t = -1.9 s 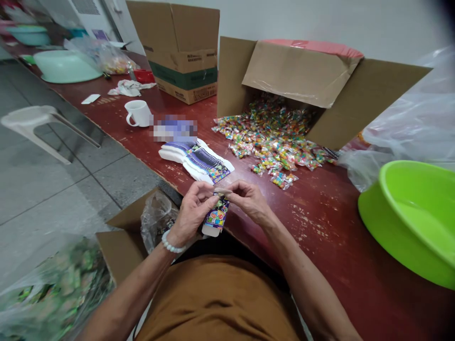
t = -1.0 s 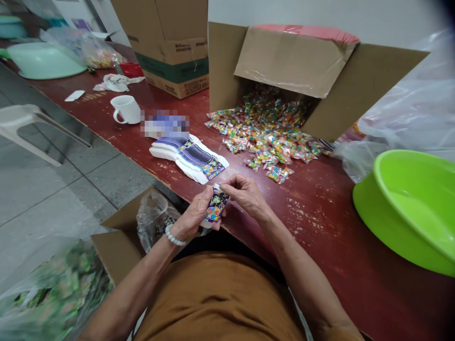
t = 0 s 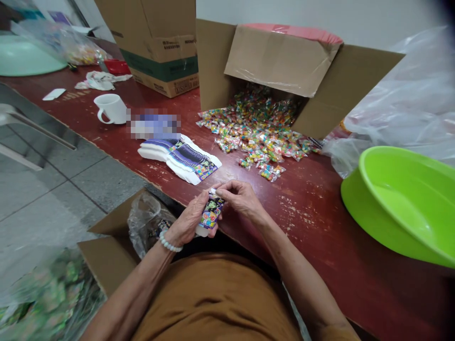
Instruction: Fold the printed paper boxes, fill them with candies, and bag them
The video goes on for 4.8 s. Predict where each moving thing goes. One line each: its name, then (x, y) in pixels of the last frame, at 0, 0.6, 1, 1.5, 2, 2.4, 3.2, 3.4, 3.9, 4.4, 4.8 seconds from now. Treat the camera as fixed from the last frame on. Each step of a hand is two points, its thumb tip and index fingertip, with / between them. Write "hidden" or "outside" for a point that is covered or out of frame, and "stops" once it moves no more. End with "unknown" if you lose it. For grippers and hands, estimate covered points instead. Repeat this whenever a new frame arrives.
purple printed paper box: (210, 212) (220, 211) (223, 207) (209, 216) (211, 206) (215, 214) (214, 213) (213, 213) (210, 220) (208, 220) (196, 213)
clear packet of colorful candies: (269, 171) (269, 171) (269, 171) (268, 173) (224, 197) hidden hidden hidden hidden hidden hidden
left hand: (208, 190)/(220, 186) (224, 189)/(230, 181) (230, 188)/(230, 179) (210, 214)/(208, 205) (220, 213)/(218, 201) (227, 217)/(228, 206) (216, 193)/(225, 201) (215, 194)/(225, 198) (209, 187)/(228, 201) (212, 191)/(222, 201) (197, 192)/(203, 192)
right hand: (215, 192)/(219, 197) (226, 195)/(221, 193) (236, 183)/(232, 181) (264, 178)/(267, 176) (232, 195)/(228, 193) (232, 204)/(223, 206) (227, 188)/(226, 183) (221, 197)/(221, 192) (217, 205)/(213, 206) (212, 206)/(213, 206) (193, 233)/(191, 196)

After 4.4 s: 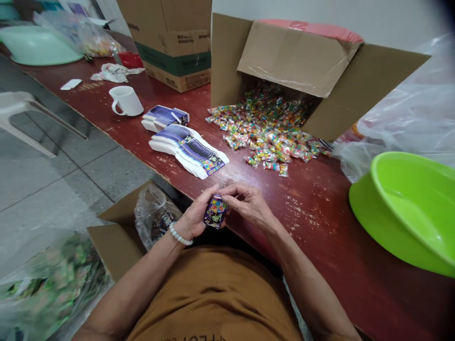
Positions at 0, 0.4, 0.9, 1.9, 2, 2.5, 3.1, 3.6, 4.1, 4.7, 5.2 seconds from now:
purple printed paper box: (215, 212) (203, 205) hidden hidden hidden hidden hidden hidden hidden hidden hidden
purple printed paper box: hidden hidden (213, 165) (212, 202) (214, 204) (212, 193) (217, 202) (214, 204) (214, 201) (224, 191) (209, 204)
left hand: (220, 185)/(229, 195) (206, 185)/(211, 185) (171, 187)/(168, 177) (216, 203)/(229, 212) (219, 213)/(231, 218) (229, 196)/(226, 196) (218, 188)/(216, 185) (218, 181)/(224, 185) (214, 176)/(230, 197) (228, 180)/(227, 176) (214, 200)/(206, 194)
right hand: (220, 199)/(220, 199) (200, 224)/(200, 188) (209, 168)/(221, 158) (223, 174)/(222, 175) (221, 175)/(221, 177) (220, 184)/(220, 187) (224, 181)/(227, 187) (222, 185)/(223, 188) (220, 182)/(224, 185) (261, 168)/(264, 161) (282, 168)/(283, 169)

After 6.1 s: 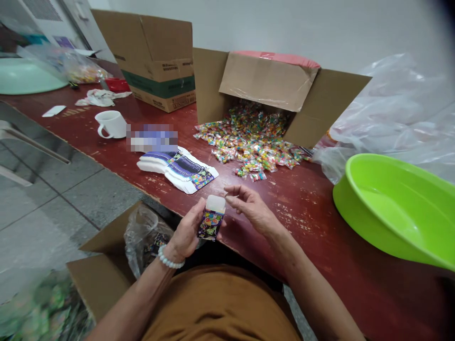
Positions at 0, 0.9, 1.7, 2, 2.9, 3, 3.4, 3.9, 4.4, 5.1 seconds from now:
purple printed paper box: (210, 221) (207, 228) (154, 242) hidden hidden hidden hidden hidden hidden hidden
purple printed paper box: hidden hidden hidden hidden (200, 209) (201, 210) (199, 205) (204, 214) (218, 208) (217, 225)
purple printed paper box: hidden hidden hidden hidden hidden hidden (221, 214) (243, 227) stops
left hand: (211, 202)/(223, 209) (210, 199)/(222, 201) (148, 229)/(143, 221) (165, 204)/(162, 193) (197, 191)/(214, 202) (198, 193)/(215, 202) (197, 194)/(211, 199) (205, 221)/(215, 220) (222, 211)/(210, 194) (220, 214)/(220, 211)
right hand: (225, 199)/(225, 193) (211, 216)/(210, 216) (204, 180)/(216, 169) (206, 177)/(216, 172) (207, 200)/(211, 191) (208, 199)/(213, 195) (229, 200)/(235, 201) (214, 207)/(216, 184) (219, 197)/(219, 193) (224, 208)/(227, 200)

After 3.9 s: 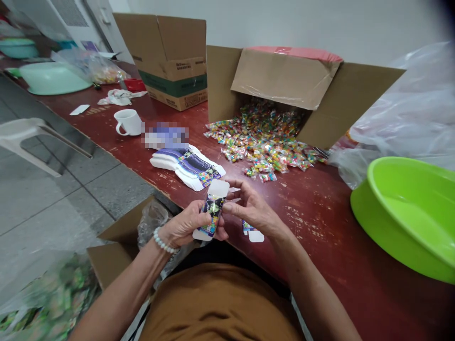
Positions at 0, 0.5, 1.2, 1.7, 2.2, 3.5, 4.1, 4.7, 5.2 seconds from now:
purple printed paper box: (212, 212) (226, 207) (224, 225) (219, 226) (221, 221) (223, 223) stops
left hand: (213, 219)/(222, 219) (230, 210)/(218, 192) (228, 214)/(228, 210) (220, 200)/(235, 207) (223, 200)/(235, 210) (223, 203)/(238, 203) (229, 210)/(242, 208) (225, 203)/(233, 230) (224, 202)/(234, 222)
right hand: (222, 206)/(225, 183) (228, 196)/(228, 192) (232, 207)/(235, 199) (228, 206)/(225, 209) (226, 205)/(226, 209) (231, 214)/(223, 216) (234, 222)/(230, 224) (239, 209)/(230, 210) (229, 202)/(234, 210)

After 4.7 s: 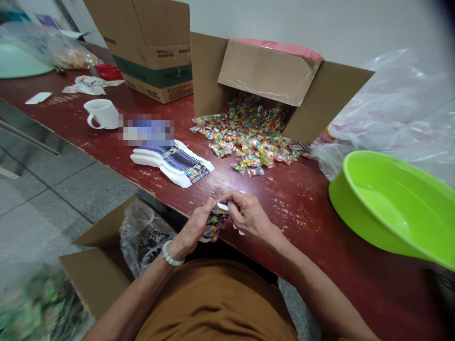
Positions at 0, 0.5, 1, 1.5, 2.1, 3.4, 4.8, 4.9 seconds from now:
purple printed paper box: (215, 223) (213, 222) (212, 219) (211, 221) (211, 225) (205, 226) (207, 210) (208, 211)
clear packet of colorful candies: (255, 171) (255, 171) (255, 171) (255, 171) (255, 171) hidden (214, 193) (211, 195)
left hand: (214, 198)/(223, 225) (213, 197)/(223, 217) (211, 197)/(225, 201) (212, 196)/(224, 197) (212, 196)/(223, 217) (210, 224)/(207, 209) (220, 220)/(219, 203) (222, 215)/(220, 201)
right hand: (228, 204)/(219, 205) (218, 197)/(223, 206) (217, 200)/(216, 201) (217, 204)/(221, 206) (213, 205)/(217, 207) unknown

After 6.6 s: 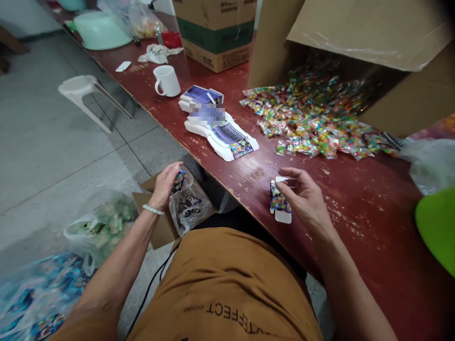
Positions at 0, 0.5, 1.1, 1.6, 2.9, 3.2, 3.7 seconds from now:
purple printed paper box: (280, 200) (280, 196) (276, 196) (259, 196) (261, 189) (268, 178) (266, 192)
left hand: (181, 165)/(184, 163) (251, 187)/(256, 177) (255, 196)/(256, 181) (261, 201)/(264, 206) (274, 202)/(266, 200) (273, 192)/(265, 178) (262, 185)/(259, 177)
right hand: (277, 183)/(280, 173) (271, 197)/(287, 184) (269, 201)/(274, 189) (263, 195)/(267, 179) (266, 190)/(271, 171) (273, 177)/(267, 181) (271, 178)/(269, 181)

